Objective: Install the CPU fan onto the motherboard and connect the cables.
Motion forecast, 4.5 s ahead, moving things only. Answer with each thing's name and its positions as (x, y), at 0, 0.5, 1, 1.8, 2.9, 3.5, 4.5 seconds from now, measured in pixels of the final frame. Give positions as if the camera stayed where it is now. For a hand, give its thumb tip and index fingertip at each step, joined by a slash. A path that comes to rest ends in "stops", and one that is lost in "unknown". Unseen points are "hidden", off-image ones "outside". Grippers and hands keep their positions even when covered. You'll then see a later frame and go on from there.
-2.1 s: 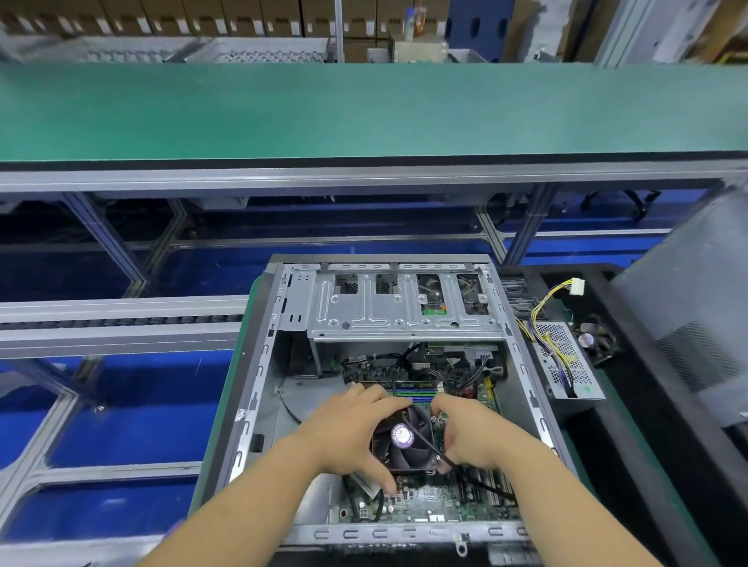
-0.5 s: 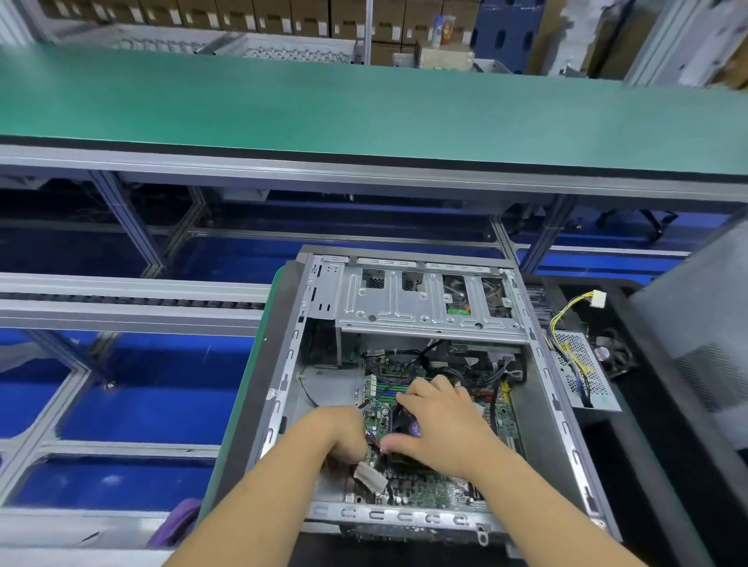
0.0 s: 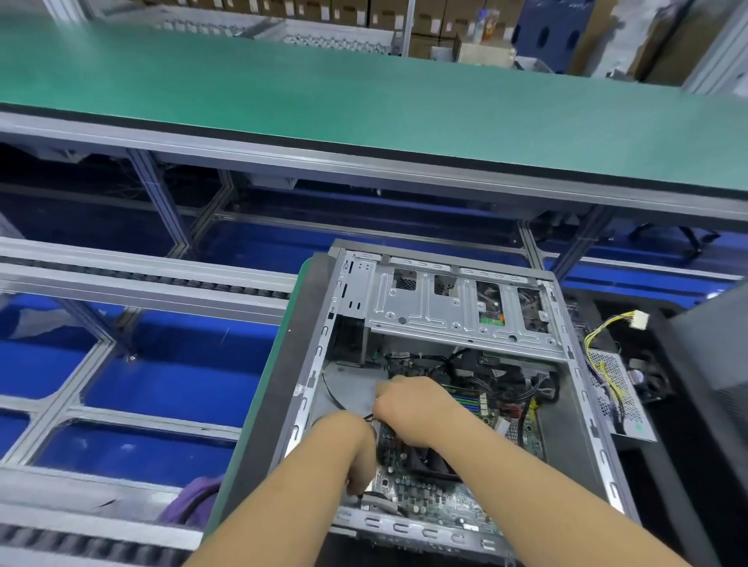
thin black case cable: (337, 402) (335, 400) (390, 375) (377, 399) (376, 387) (351, 411) (351, 411)
left hand: (349, 486)/(343, 478) (383, 446)/(380, 437) (396, 370)/(397, 385) (358, 417)/(368, 404) (353, 406)/(358, 401) (431, 396)/(411, 399) outside
right hand: (402, 410)/(388, 411) (402, 397)/(382, 405) (405, 379)/(409, 388) (405, 403)/(409, 406) (395, 404)/(391, 405) (425, 439)/(437, 398) outside

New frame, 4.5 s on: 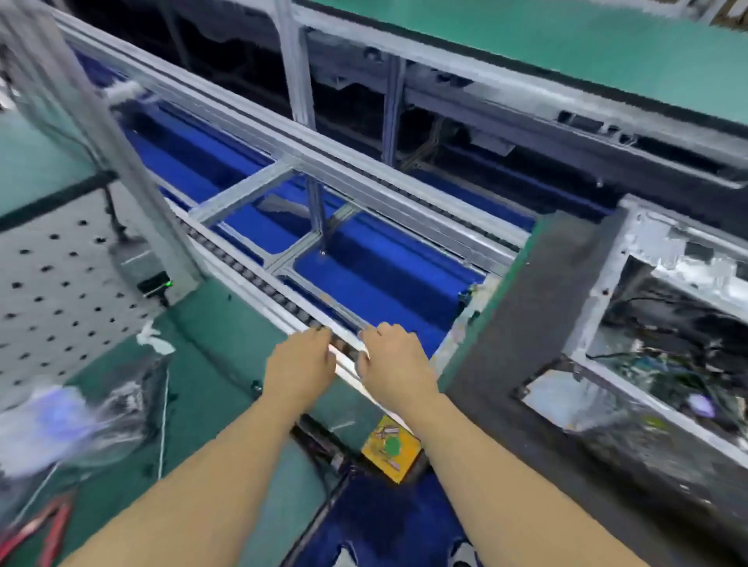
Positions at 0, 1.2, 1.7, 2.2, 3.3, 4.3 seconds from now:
black CPU cooling fan: (698, 410) (698, 410) (698, 410) (695, 411) (685, 413) (682, 414)
black corded electric screwdriver: (320, 443) (642, 210) outside outside outside outside
left hand: (328, 350)/(326, 347) (617, 235)/(589, 223) outside (696, 412)/(612, 403) (700, 415)/(597, 390) (620, 391)/(685, 400)
right hand: (361, 350)/(365, 343) (655, 234)/(639, 212) outside outside outside outside

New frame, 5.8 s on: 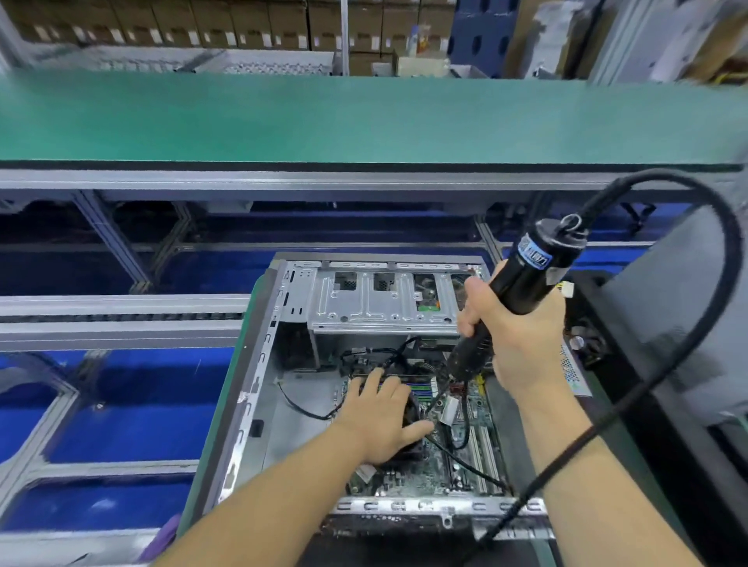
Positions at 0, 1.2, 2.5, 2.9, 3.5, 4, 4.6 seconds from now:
black corded electric screwdriver: (511, 298) (484, 285) (475, 285) (482, 286) (477, 279) (482, 281) (478, 276)
right hand: (465, 273)/(479, 305) (431, 281)/(445, 294) (422, 288)/(443, 294) (433, 287)/(452, 294) (430, 281)/(446, 288) (435, 277)/(456, 292) (436, 271)/(453, 288)

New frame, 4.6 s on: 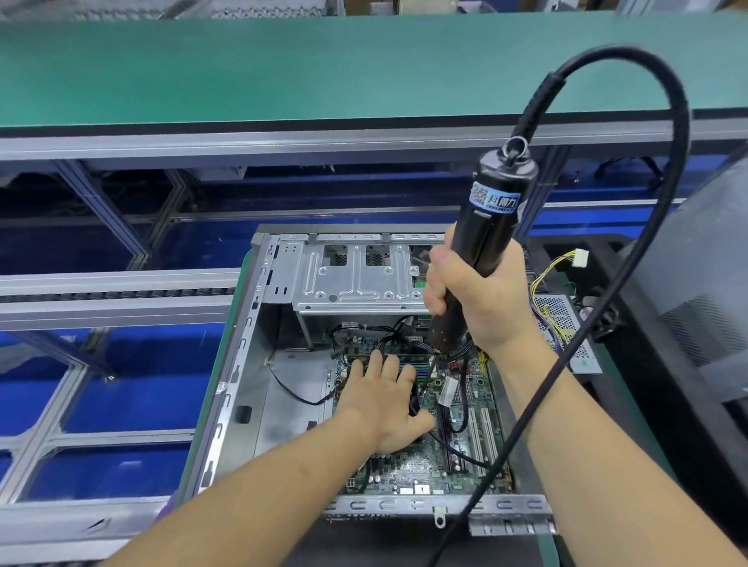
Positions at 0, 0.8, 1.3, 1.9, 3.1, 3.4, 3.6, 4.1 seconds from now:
black CPU cooling fan: (408, 409) (408, 408) (400, 413) (396, 429) (387, 413) (391, 414) (399, 421) (402, 423)
black corded electric screwdriver: (476, 253) (472, 252) (521, 252) (536, 297) (544, 286) (523, 286) (509, 296) (484, 302)
left hand: (427, 410)/(405, 363) (426, 411)/(403, 365) (420, 423)/(408, 371) (420, 426)/(420, 399) (412, 380)/(409, 381) (422, 452)/(416, 365) (421, 455)/(420, 368) (422, 447)/(419, 375)
right hand: (426, 247)/(446, 267) (424, 249)/(441, 279) (461, 232)/(475, 258) (481, 262)/(503, 291) (497, 253)/(503, 287) (473, 260)/(487, 289) (455, 283)/(474, 307) (422, 309)/(439, 323)

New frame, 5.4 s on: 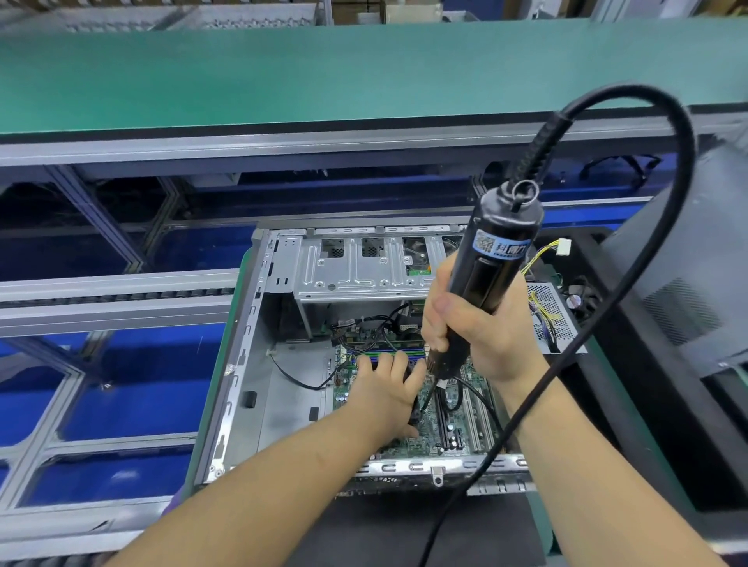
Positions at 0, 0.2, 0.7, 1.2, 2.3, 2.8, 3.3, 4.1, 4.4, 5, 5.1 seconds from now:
black CPU cooling fan: (400, 408) (399, 408) (387, 390) (386, 391) (386, 392) (385, 394) (386, 394) (394, 399) (395, 403) stops
black corded electric screwdriver: (479, 282) (466, 285) (484, 235) (414, 258) (336, 279) (327, 286) (332, 292) (502, 263) (511, 261) (498, 261) (500, 261)
left hand: (421, 425)/(419, 356) (421, 426)/(414, 360) (393, 391)/(391, 351) (351, 397)/(344, 355) (373, 429)/(372, 357) (381, 416)/(376, 358) (382, 417)/(372, 362) (426, 427)/(410, 352) (412, 435)/(413, 351) (410, 426)/(413, 350) (410, 425)/(413, 350)
right hand: (425, 296)/(440, 306) (408, 297)/(426, 312) (426, 230)/(431, 260) (361, 246)/(367, 286) (281, 297)/(312, 313) (268, 307)/(305, 316) (272, 315)/(310, 326) (456, 242)/(459, 280) (462, 252)/(471, 282) (451, 251)/(457, 281) (452, 252)/(461, 283)

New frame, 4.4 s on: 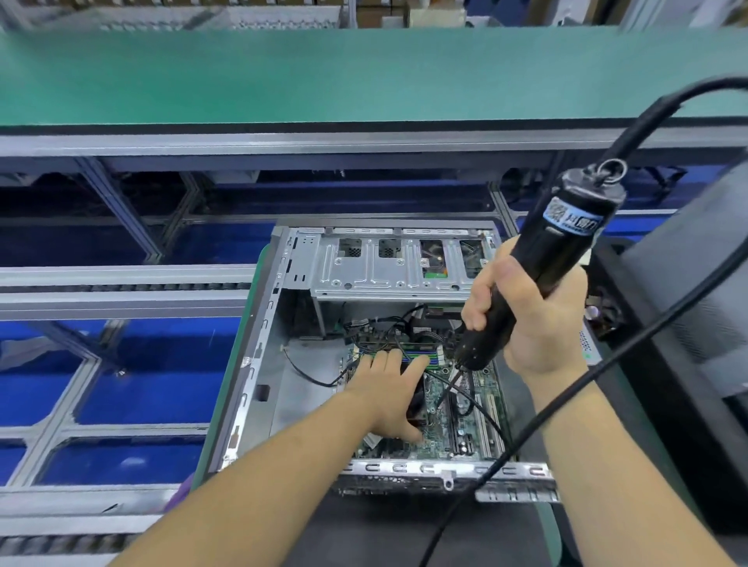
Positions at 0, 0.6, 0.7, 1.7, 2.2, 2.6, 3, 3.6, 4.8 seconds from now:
black corded electric screwdriver: (535, 267) (522, 265) (524, 266) (455, 286) (475, 284) (461, 272) (467, 272) (480, 284) (528, 247)
left hand: (422, 438)/(426, 354) (420, 429)/(426, 353) (421, 427)/(426, 353) (423, 422)/(413, 368) (421, 422)/(414, 369) (425, 426)/(415, 370) (425, 425)/(416, 367) (426, 426)/(416, 368) (443, 431)/(426, 338)
right hand: (485, 255)/(493, 285) (474, 254)/(479, 284) (475, 255)/(483, 286) (406, 304)/(427, 311) (420, 312)/(431, 317) (409, 283)/(431, 304) (416, 280)/(436, 306) (424, 290)/(445, 314) (485, 229)/(487, 263)

